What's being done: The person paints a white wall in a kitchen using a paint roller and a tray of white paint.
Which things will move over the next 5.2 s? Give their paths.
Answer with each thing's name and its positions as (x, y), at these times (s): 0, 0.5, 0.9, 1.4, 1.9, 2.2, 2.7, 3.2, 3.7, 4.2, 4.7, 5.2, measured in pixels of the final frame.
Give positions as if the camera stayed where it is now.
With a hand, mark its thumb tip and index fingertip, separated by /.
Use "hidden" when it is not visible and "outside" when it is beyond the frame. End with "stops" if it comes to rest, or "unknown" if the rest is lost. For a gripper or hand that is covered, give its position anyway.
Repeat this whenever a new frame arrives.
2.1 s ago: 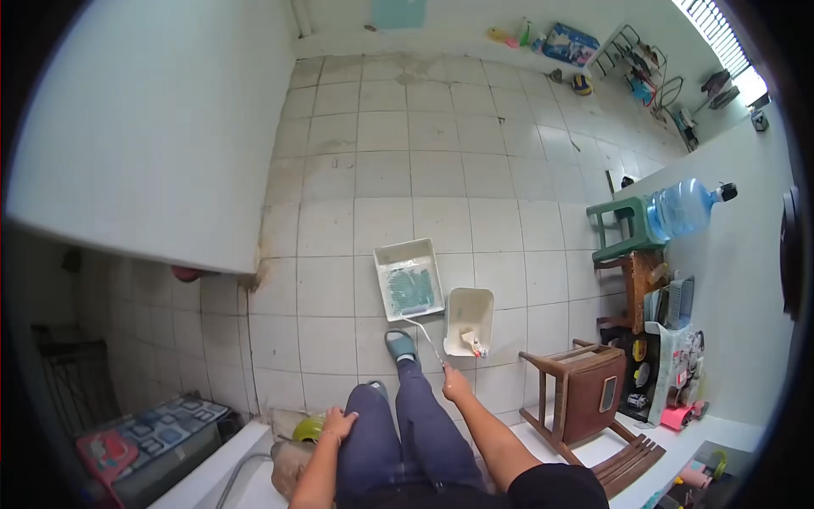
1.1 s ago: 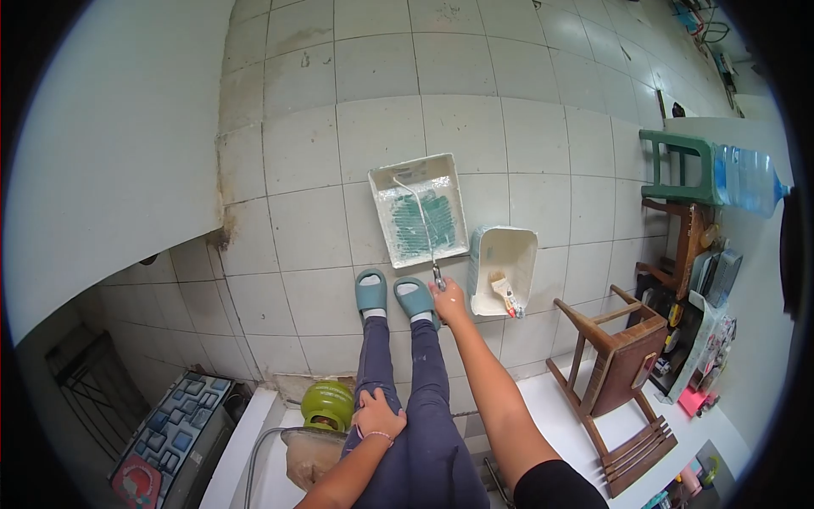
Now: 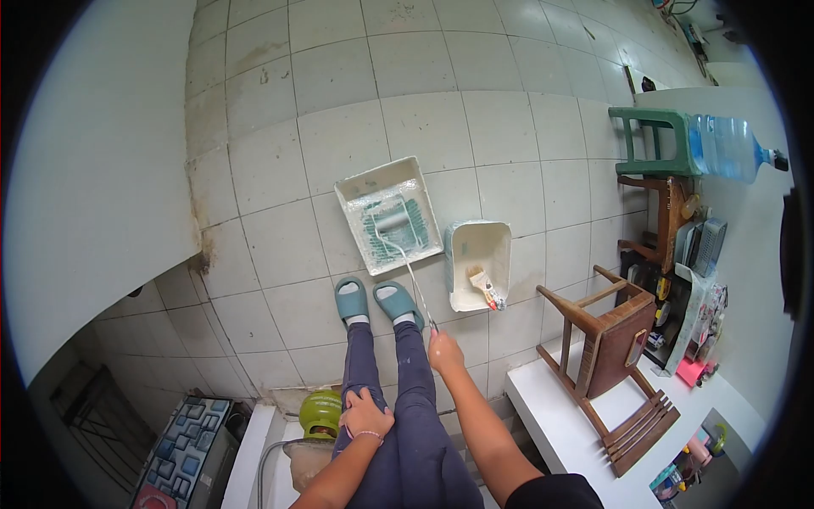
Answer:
long-handled paint roller: (412, 274) (398, 258) (407, 309) (387, 280) (383, 271) (400, 311) (398, 265) (408, 281) (439, 303) (422, 260) (442, 299) (430, 255)
right hand: (434, 332)/(439, 342) (415, 314)/(421, 325) (424, 360)/(429, 370) (403, 338)/(410, 347) (398, 330)/(405, 340) (414, 363)/(420, 372) (412, 321)/(417, 333) (423, 333)/(426, 345) (458, 350)/(461, 361) (441, 309)/(444, 323) (462, 344)/(463, 358) (452, 301)/(455, 317)

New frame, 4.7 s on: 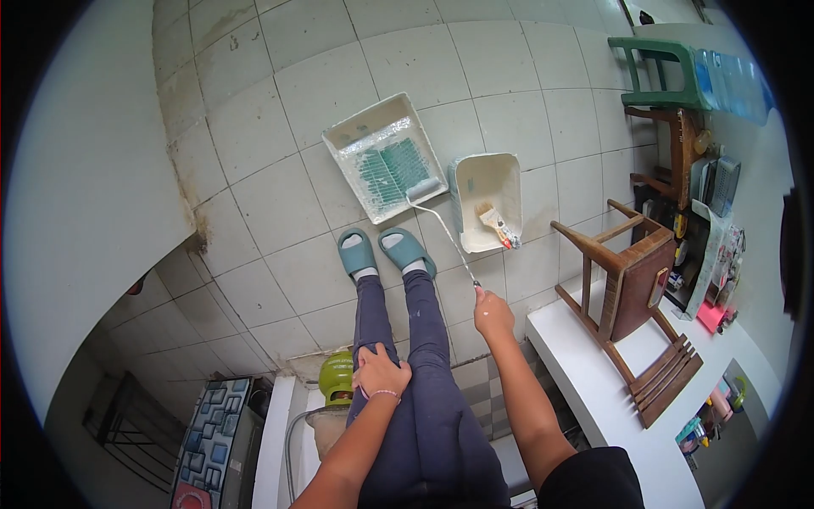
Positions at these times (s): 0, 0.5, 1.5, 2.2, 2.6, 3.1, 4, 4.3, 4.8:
long-handled paint roller: (452, 239) (432, 190) (433, 205) (410, 196) (411, 246) (387, 204) (418, 203) (407, 263) (391, 402)
left hand: (401, 364)/(377, 353) (401, 365)/(377, 353) (401, 363)/(377, 353) (401, 359)/(377, 349) (401, 358)/(376, 349) (399, 358)/(374, 349) (385, 355)/(367, 350) (352, 380)/(351, 377) (431, 459)/(432, 456)
right hand: (479, 288)/(482, 303) (463, 240)/(468, 258) (461, 254)/(465, 274) (435, 249)/(442, 265) (436, 299)/(444, 308) (416, 263)/(423, 274) (458, 266)/(471, 274) (472, 347)/(480, 334) (541, 415)/(514, 395)

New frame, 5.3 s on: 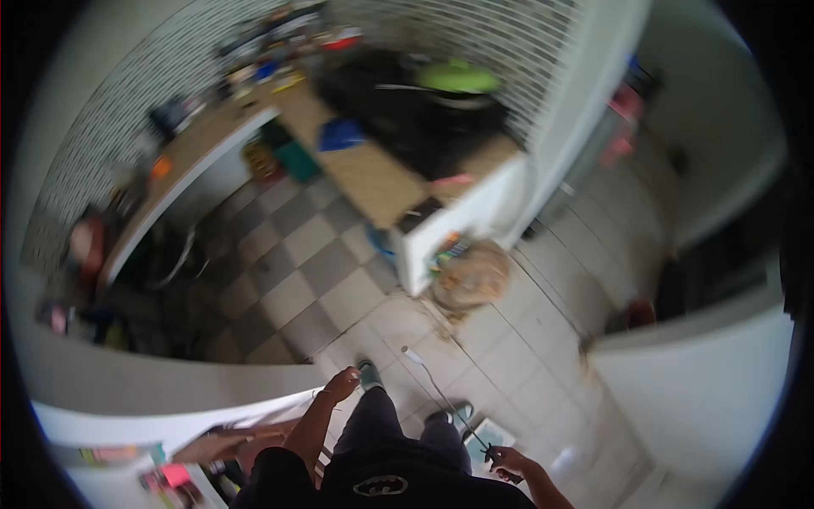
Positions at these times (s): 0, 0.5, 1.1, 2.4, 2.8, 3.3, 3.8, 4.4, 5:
long-handled paint roller: (445, 400) (280, 306) (203, 207) (126, 211) (112, 221) (106, 237) (75, 188) (66, 153) (56, 133)
left hand: (358, 382)/(357, 376) (246, 353)/(247, 349) (230, 316)/(233, 315) (164, 280)/(166, 280) (172, 300)/(176, 310) (169, 302)/(163, 318) (80, 243)/(81, 243) (53, 232)/(54, 229) (58, 164)/(61, 163)
right hand: (488, 471)/(485, 463) (339, 366)/(342, 351) (242, 221)/(251, 213) (142, 211)/(147, 209) (127, 211)/(131, 209) (118, 217)/(121, 215) (82, 184)/(84, 183) (68, 161)/(71, 160) (58, 150)/(61, 149)

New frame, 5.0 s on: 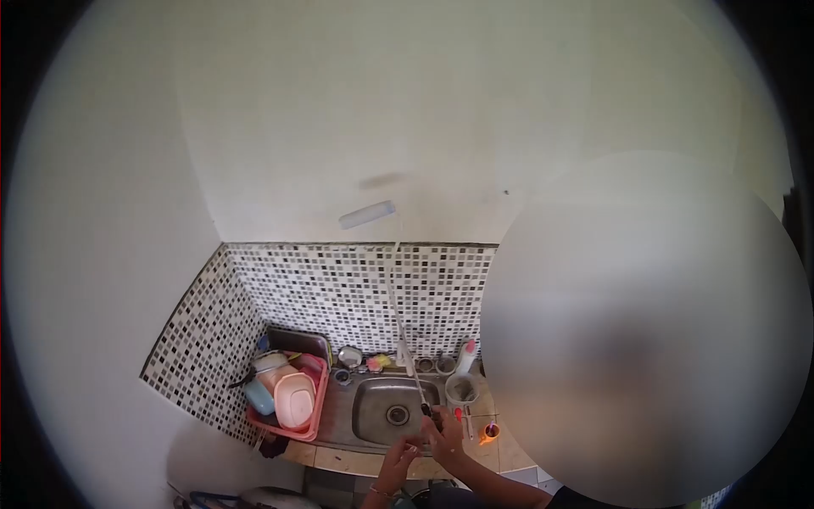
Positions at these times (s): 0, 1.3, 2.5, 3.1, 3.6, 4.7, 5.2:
long-handled paint roller: (397, 312) (562, 314) (574, 238) (572, 253) (565, 265) (598, 208) (619, 183)
left hand: (416, 449)/(419, 442) (430, 411)/(433, 407) (361, 415)/(364, 411) (402, 421)/(398, 419) (395, 422)/(397, 415) (399, 355)/(400, 356) (443, 232)/(437, 202)
right hand: (426, 418)/(429, 411) (549, 402)/(552, 398) (574, 317)/(579, 298) (572, 330)/(579, 310) (567, 340)/(571, 321) (601, 286)/(605, 265) (633, 249)/(633, 226)

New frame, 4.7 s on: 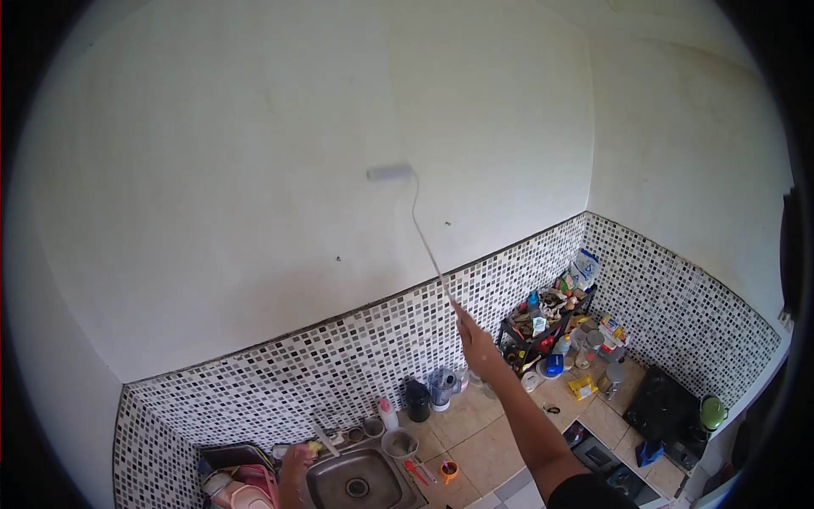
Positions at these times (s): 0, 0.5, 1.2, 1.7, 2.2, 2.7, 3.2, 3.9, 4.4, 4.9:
long-handled paint roller: (426, 246) (435, 212) (411, 110) (405, 131) (395, 131) (411, 240) (418, 92) (425, 76) (402, 51) (395, 18)
left hand: (306, 450)/(308, 449) (285, 327)/(266, 301) (286, 251)/(250, 241) (287, 250)/(251, 241) (291, 258)/(251, 242) (263, 243)/(227, 203) (284, 232)/(232, 199) (284, 222)/(231, 200) (279, 214)/(233, 199) (276, 210)/(233, 200)
right hand: (460, 325)/(457, 302) (477, 278)/(469, 252) (449, 160)/(444, 143) (452, 189)/(443, 166) (438, 191)/(432, 169) (447, 315)/(443, 286) (451, 142)/(445, 118) (477, 131)/(462, 97) (446, 96)/(423, 57) (440, 61)/(419, 25)

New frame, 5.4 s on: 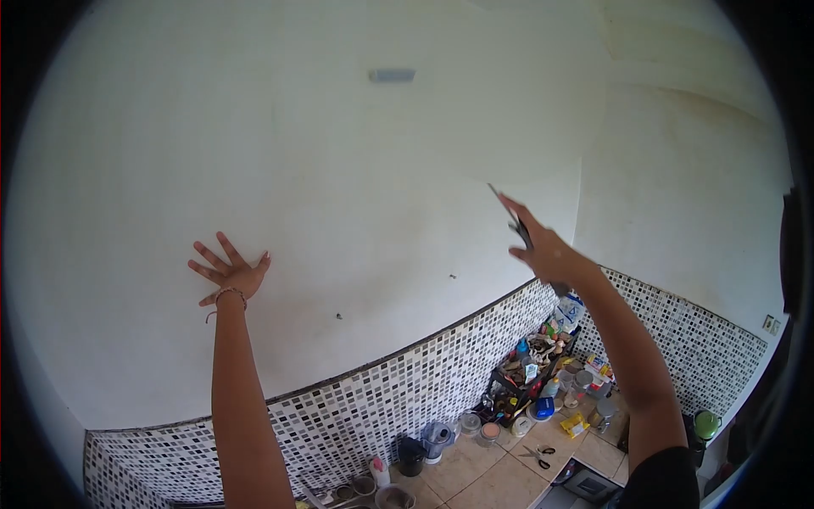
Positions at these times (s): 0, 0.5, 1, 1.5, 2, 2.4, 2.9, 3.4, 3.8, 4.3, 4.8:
long-handled paint roller: (473, 163) (466, 65) (463, 143) (487, 55) (487, 48) (488, 186) (471, 328) (425, 402) (407, 402) (405, 404) (397, 405)
right hand: (514, 241)/(505, 190) (500, 124)/(476, 79) (508, 217)/(485, 161) (510, 110)/(497, 67) (508, 93)/(488, 53) (543, 263)/(531, 214) (513, 405)/(513, 418) (461, 468)/(461, 480) (449, 466)/(452, 477) (440, 464)/(446, 478) (430, 467)/(436, 483)

